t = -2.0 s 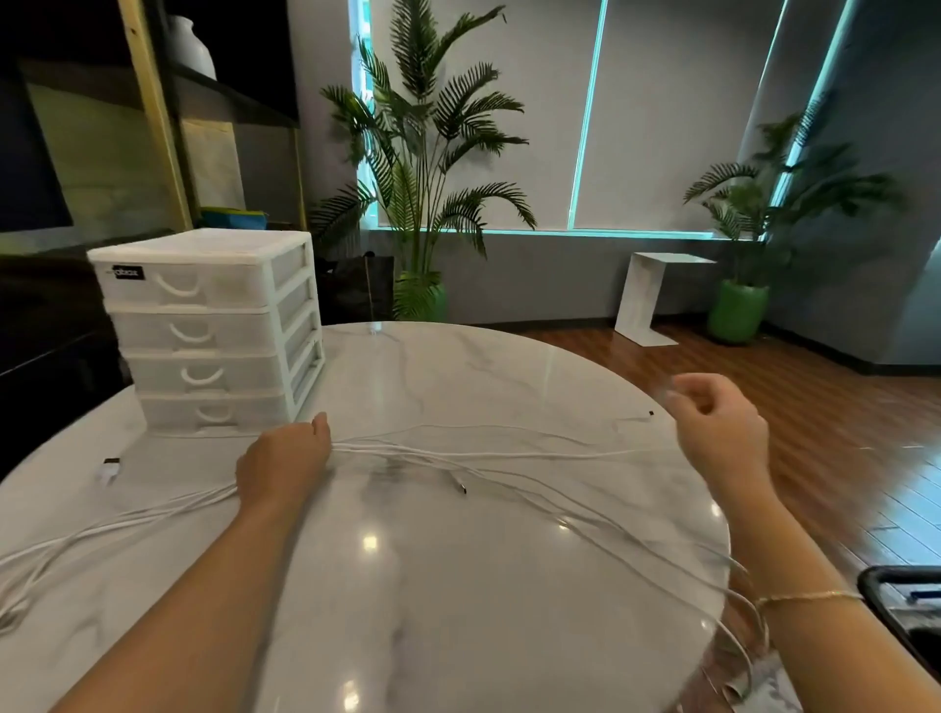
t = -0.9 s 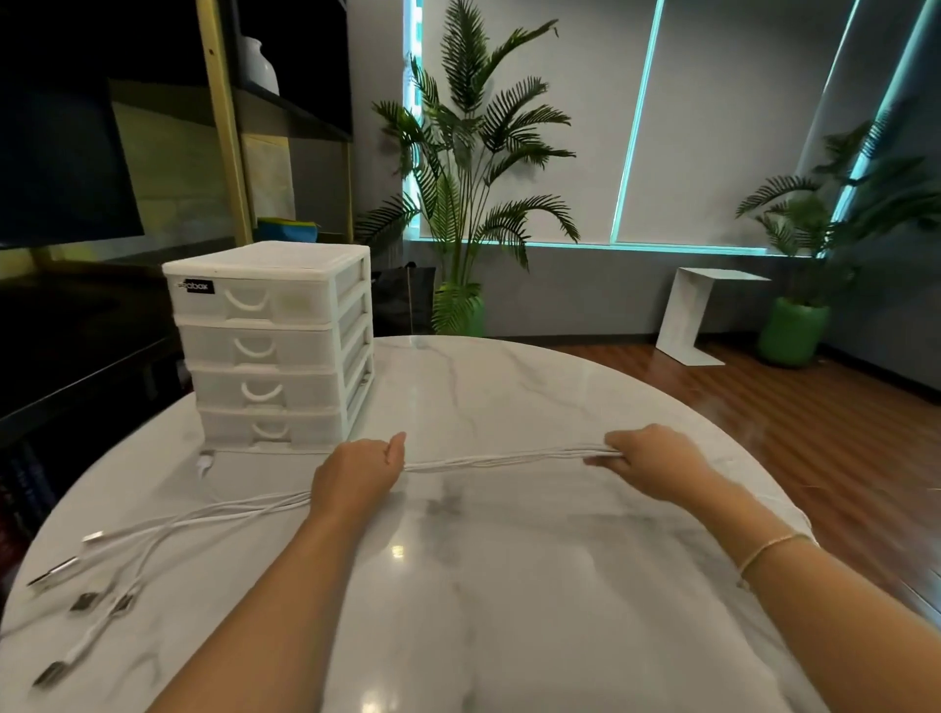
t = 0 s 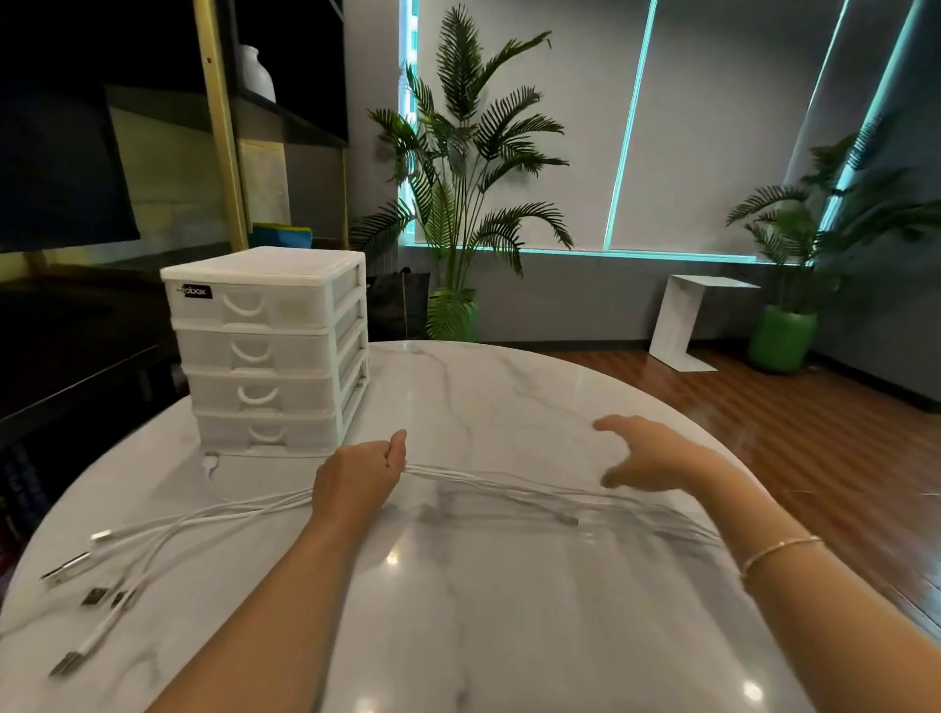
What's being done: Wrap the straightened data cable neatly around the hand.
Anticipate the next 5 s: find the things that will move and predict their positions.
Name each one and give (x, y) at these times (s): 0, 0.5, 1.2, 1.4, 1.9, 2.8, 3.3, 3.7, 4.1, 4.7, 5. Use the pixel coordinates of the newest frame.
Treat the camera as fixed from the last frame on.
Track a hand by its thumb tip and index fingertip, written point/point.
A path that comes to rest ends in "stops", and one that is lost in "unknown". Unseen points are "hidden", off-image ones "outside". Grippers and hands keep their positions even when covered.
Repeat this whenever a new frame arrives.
bundle of white data cables: (448, 476) (408, 461) (473, 460) (465, 450) (479, 452) (451, 457) (482, 446) (482, 441) (453, 427) (461, 430) (498, 425)
left hand: (396, 427)/(386, 466) (401, 418)/(395, 454) (462, 457)/(433, 488) (450, 440)/(428, 469) (409, 459)/(378, 489) (370, 468)/(367, 429) (493, 399)/(473, 462) (466, 403)/(440, 456) (417, 380)/(406, 435) (433, 382)/(420, 437) (436, 409)/(401, 466)
right hand: (604, 477)/(598, 423) (412, 437)/(423, 480) (492, 415)/(499, 455) (474, 416)/(493, 460) (515, 426)/(519, 460) (480, 414)/(488, 455) (479, 408)/(484, 435) (510, 404)/(517, 442) (478, 392)/(499, 440) (489, 391)/(512, 433) (541, 391)/(553, 428)

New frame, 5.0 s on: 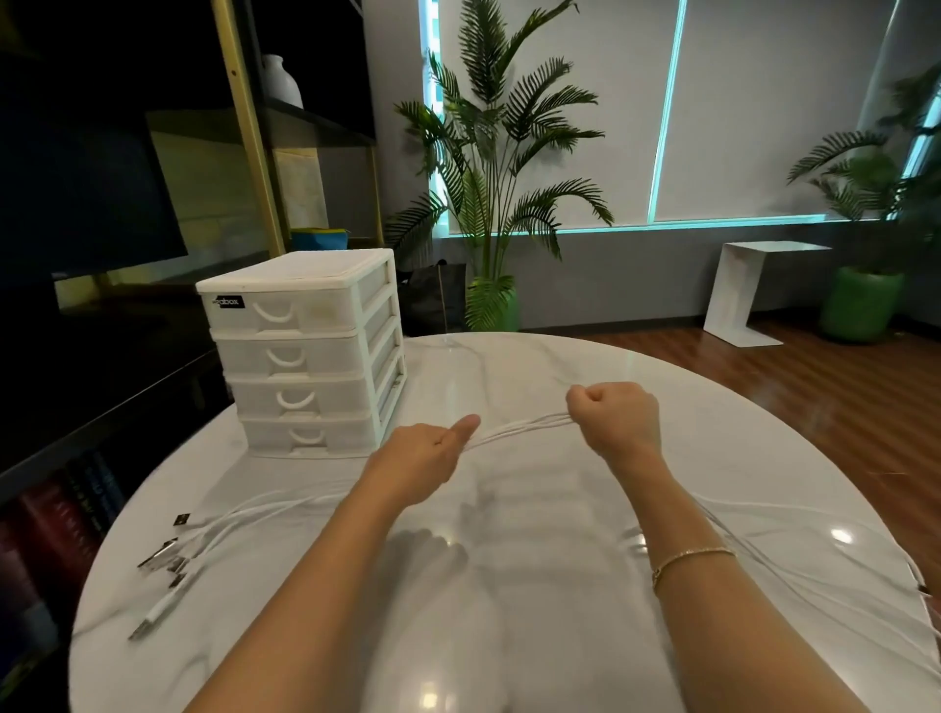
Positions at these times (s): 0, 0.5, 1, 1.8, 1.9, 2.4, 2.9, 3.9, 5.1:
bundle of white data cables: (537, 423) (515, 438) (476, 461) (487, 451) (489, 457) (464, 458) (479, 438) (469, 440) (456, 440)
left hand: (470, 409)/(438, 469) (366, 428)/(347, 465) (263, 473)/(233, 485) (492, 400)/(474, 461) (469, 408)/(446, 465) (418, 423)/(406, 470) (437, 389)/(422, 443) (413, 409)/(410, 458) (385, 413)/(385, 459)
right hand: (582, 384)/(597, 424) (569, 397)/(575, 440) (545, 403)/(552, 448) (488, 406)/(507, 458) (511, 409)/(533, 458) (504, 417)/(553, 457) (563, 412)/(580, 462) (634, 411)/(627, 411) (669, 407)/(669, 435)

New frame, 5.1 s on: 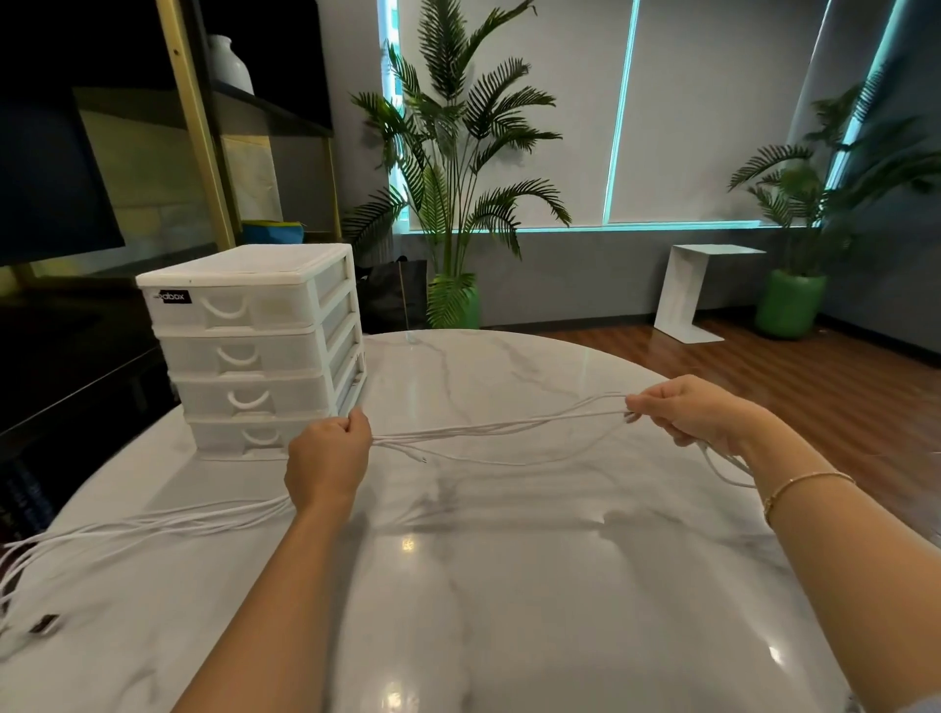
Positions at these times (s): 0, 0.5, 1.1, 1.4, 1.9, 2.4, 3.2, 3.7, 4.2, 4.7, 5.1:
bundle of white data cables: (419, 435) (417, 436) (380, 442) (412, 440) (429, 444) (442, 438) (441, 444) (454, 448) (480, 444) (509, 437) (520, 448)
left hand: (346, 410)/(347, 456) (347, 409)/(349, 456) (344, 404)/(351, 447) (354, 406)/(358, 454) (374, 410)/(371, 461) (370, 408)/(369, 459) (381, 406)/(380, 456) (403, 394)/(400, 443) (467, 387)/(466, 408) (412, 449)/(375, 500) (363, 438)/(334, 488)
right hand: (621, 399)/(622, 425) (630, 407)/(622, 412) (401, 451)/(410, 464) (482, 435)/(483, 450) (544, 435)/(525, 437) (607, 418)/(619, 435) (638, 404)/(658, 444) (576, 396)/(570, 400) (471, 366)/(480, 429) (580, 371)/(603, 413) (598, 385)/(620, 438)

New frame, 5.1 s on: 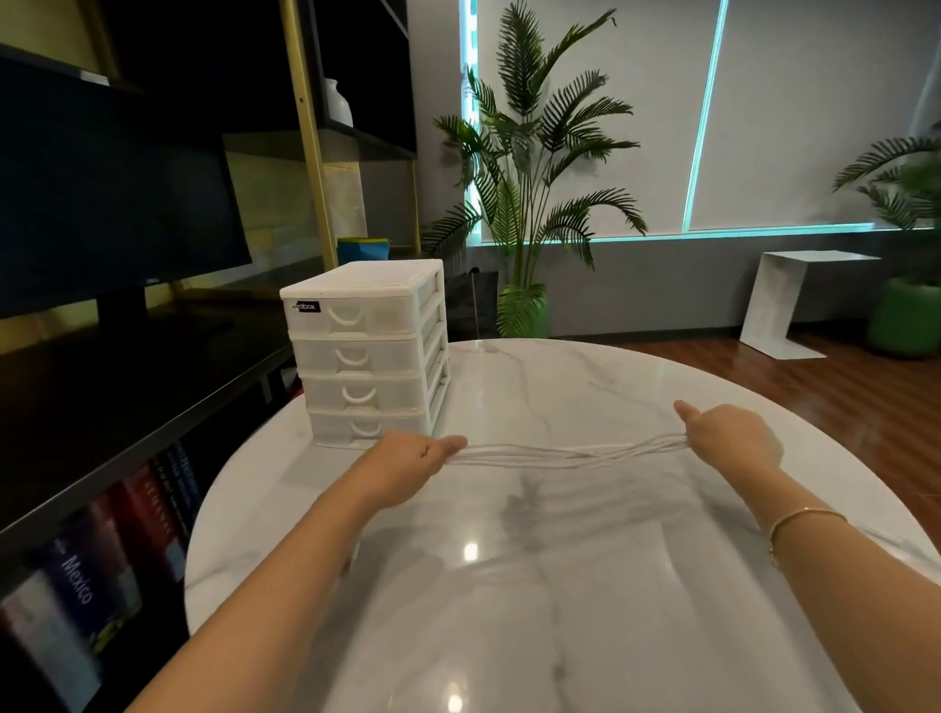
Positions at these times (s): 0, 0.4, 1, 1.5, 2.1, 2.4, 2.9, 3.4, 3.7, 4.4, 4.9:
bundle of white data cables: (603, 453) (471, 429) (504, 415) (499, 397) (510, 405) (484, 407) (447, 418) (464, 487) (494, 480) (486, 416) (460, 410)
left hand: (460, 433)/(434, 475) (470, 398)/(449, 444) (458, 403)/(438, 461) (487, 426)/(505, 434) (460, 411)/(469, 446) (465, 377)/(452, 432) (379, 345)/(424, 349) (474, 402)/(491, 434) (516, 404)/(507, 485) (457, 373)/(480, 436) (436, 348)/(463, 404)
right hand: (682, 397)/(705, 450) (470, 397)/(470, 419) (517, 358)/(556, 416) (519, 382)/(531, 416) (526, 414)/(527, 415) (476, 366)/(506, 430) (473, 444)/(502, 474) (482, 506)/(497, 505) (500, 487)/(503, 487) (533, 380)/(553, 428) (527, 436)/(495, 376)

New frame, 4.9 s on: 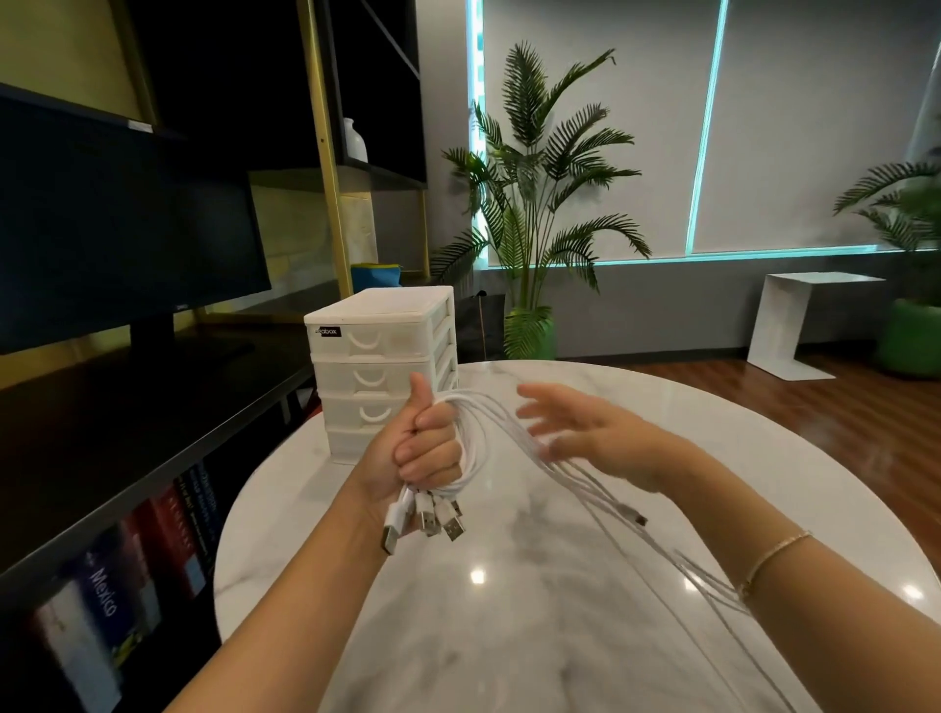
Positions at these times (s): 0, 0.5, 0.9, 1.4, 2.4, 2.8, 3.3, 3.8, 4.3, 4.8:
bundle of white data cables: (473, 426) (451, 410) (427, 394) (473, 449) (531, 452) (490, 428) (464, 439) (427, 429) (428, 399) (409, 399)
left hand: (451, 370)/(477, 421) (389, 351)/(411, 397) (379, 345)/(459, 347) (494, 377)/(518, 417) (556, 450)/(522, 494) (500, 413)/(463, 444) (452, 403)/(428, 452) (406, 379)/(427, 421) (397, 346)/(433, 386) (377, 345)/(412, 386)
right hand: (534, 452)/(505, 396) (475, 437)/(487, 467) (534, 456)/(546, 484) (507, 507)/(521, 503) (575, 443)/(569, 443) (624, 386)/(616, 392) (675, 385)/(680, 399) (723, 399)/(771, 429) (731, 297)/(729, 315) (705, 416)/(699, 416)

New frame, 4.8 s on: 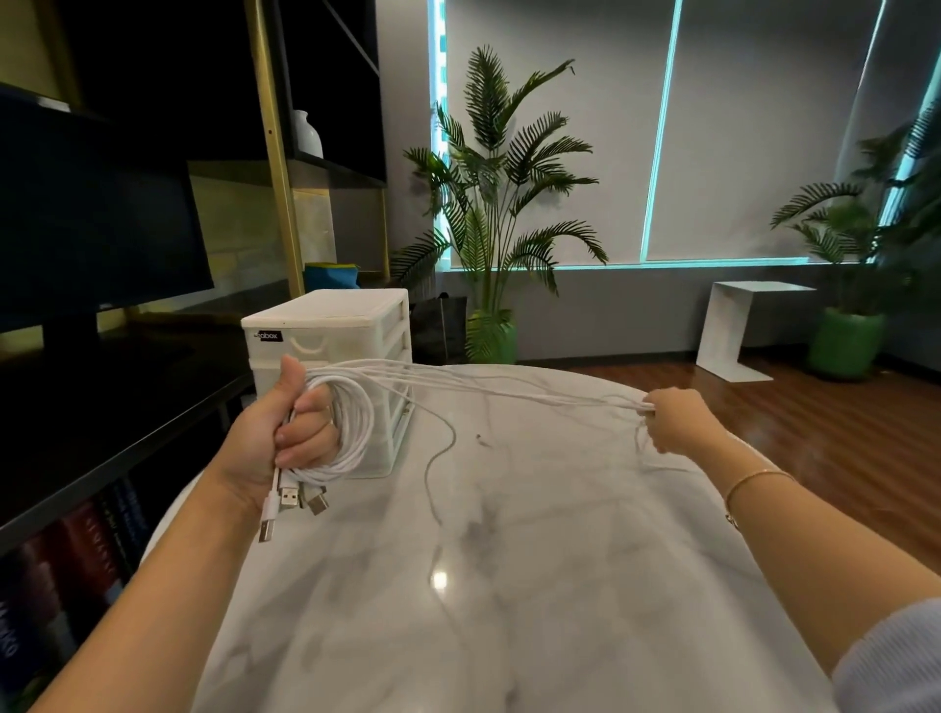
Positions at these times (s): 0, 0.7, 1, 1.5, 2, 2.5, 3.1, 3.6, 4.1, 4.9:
bundle of white data cables: (353, 409) (354, 411) (378, 429) (390, 446) (376, 437) (413, 483) (462, 462) (445, 458) (409, 448) (420, 464)
left hand: (314, 353)/(349, 397) (319, 354)/(349, 395) (339, 370)/(339, 427) (332, 368)/(358, 436) (362, 386)/(397, 367) (444, 395)/(439, 466) (505, 485)/(477, 501) (454, 402)/(419, 454) (396, 400)/(381, 451) (433, 423)/(399, 460)
right hand: (653, 422)/(647, 421) (686, 467)/(672, 445) (547, 426)/(546, 345) (416, 411)/(429, 439) (430, 475)/(445, 480) (433, 500)/(442, 483) (451, 439)/(468, 448) (550, 391)/(553, 412) (593, 393)/(585, 404) (431, 438)/(424, 437)

